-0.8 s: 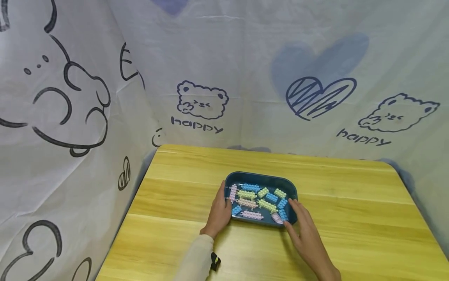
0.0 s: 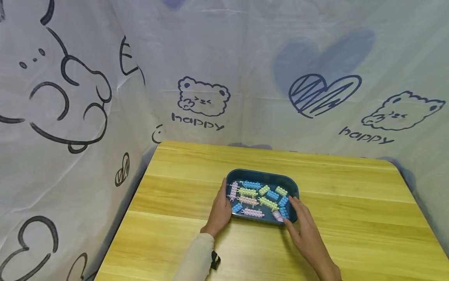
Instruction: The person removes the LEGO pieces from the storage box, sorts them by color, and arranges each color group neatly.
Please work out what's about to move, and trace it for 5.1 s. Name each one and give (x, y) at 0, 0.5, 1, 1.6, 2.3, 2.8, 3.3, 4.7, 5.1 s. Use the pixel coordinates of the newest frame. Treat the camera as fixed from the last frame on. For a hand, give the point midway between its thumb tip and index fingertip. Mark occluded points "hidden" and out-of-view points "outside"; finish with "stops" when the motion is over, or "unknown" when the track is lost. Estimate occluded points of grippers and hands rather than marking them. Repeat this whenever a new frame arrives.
long pale yellow brick with side pegs: (268, 204) (268, 204) (268, 204) (263, 201) (268, 193) (304, 198) (301, 218) (300, 225) (297, 226)
right hand: (281, 204) (275, 199) (262, 196) (258, 196) (265, 190) (299, 194) (296, 213) (294, 212) (296, 200)

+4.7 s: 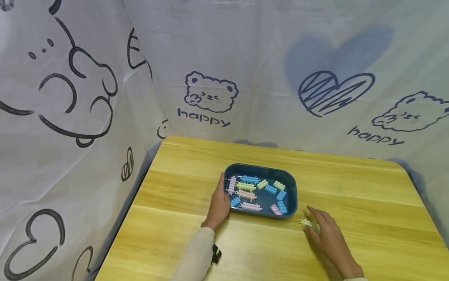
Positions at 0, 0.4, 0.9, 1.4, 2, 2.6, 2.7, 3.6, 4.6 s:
short pale yellow brick: (262, 184) (262, 184) (262, 184) (262, 184) (257, 185) (257, 190) (257, 189) (260, 187) (296, 189)
right hand: (300, 212) (302, 200) (292, 193) (274, 187) (256, 184) (255, 187) (255, 187) (257, 185) (292, 186)

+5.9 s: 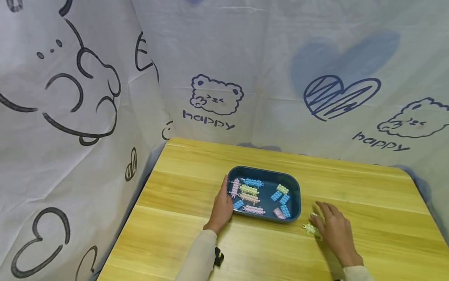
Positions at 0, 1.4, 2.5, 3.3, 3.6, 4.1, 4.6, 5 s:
short blue brick: (276, 196) (276, 196) (273, 198) (271, 198) (271, 194) (283, 201) (285, 241) (284, 245)
right hand: (308, 205) (290, 188) (265, 194) (266, 195) (266, 190) (274, 198) (277, 235) (277, 240)

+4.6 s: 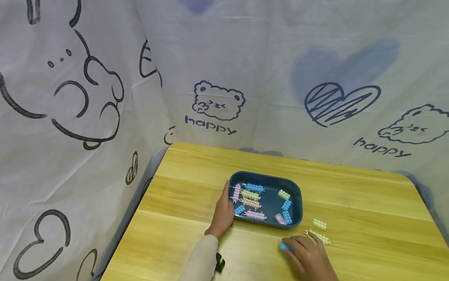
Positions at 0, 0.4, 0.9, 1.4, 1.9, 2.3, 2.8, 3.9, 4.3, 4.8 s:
right hand: (279, 240) (278, 246) (280, 249) (278, 243) (275, 228) (274, 221) (270, 209) (249, 199) stops

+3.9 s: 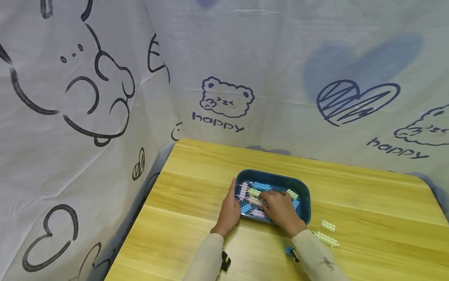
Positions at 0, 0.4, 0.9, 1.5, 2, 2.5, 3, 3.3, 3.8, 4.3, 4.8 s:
long peach brick with side pegs: (255, 201) (254, 201) (256, 201) (271, 197) (309, 210) (354, 247) (355, 253) stops
right hand: (256, 199) (255, 199) (257, 197) (271, 196) (306, 208) (351, 244) (351, 251) (351, 252) (351, 250) (344, 233) (315, 213)

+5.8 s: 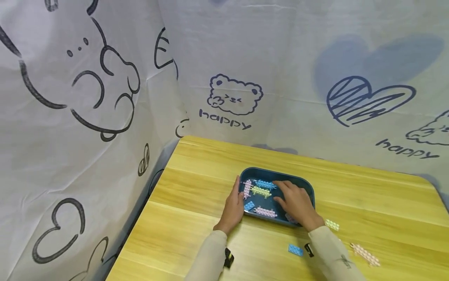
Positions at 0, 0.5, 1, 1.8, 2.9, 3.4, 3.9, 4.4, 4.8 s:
long blue brick with side pegs: (265, 184) (263, 184) (264, 185) (272, 183) (324, 235) (325, 260) stops
right hand: (269, 187) (264, 184) (264, 183) (271, 183) (321, 234) (322, 259) (321, 259) (321, 240) (316, 228)

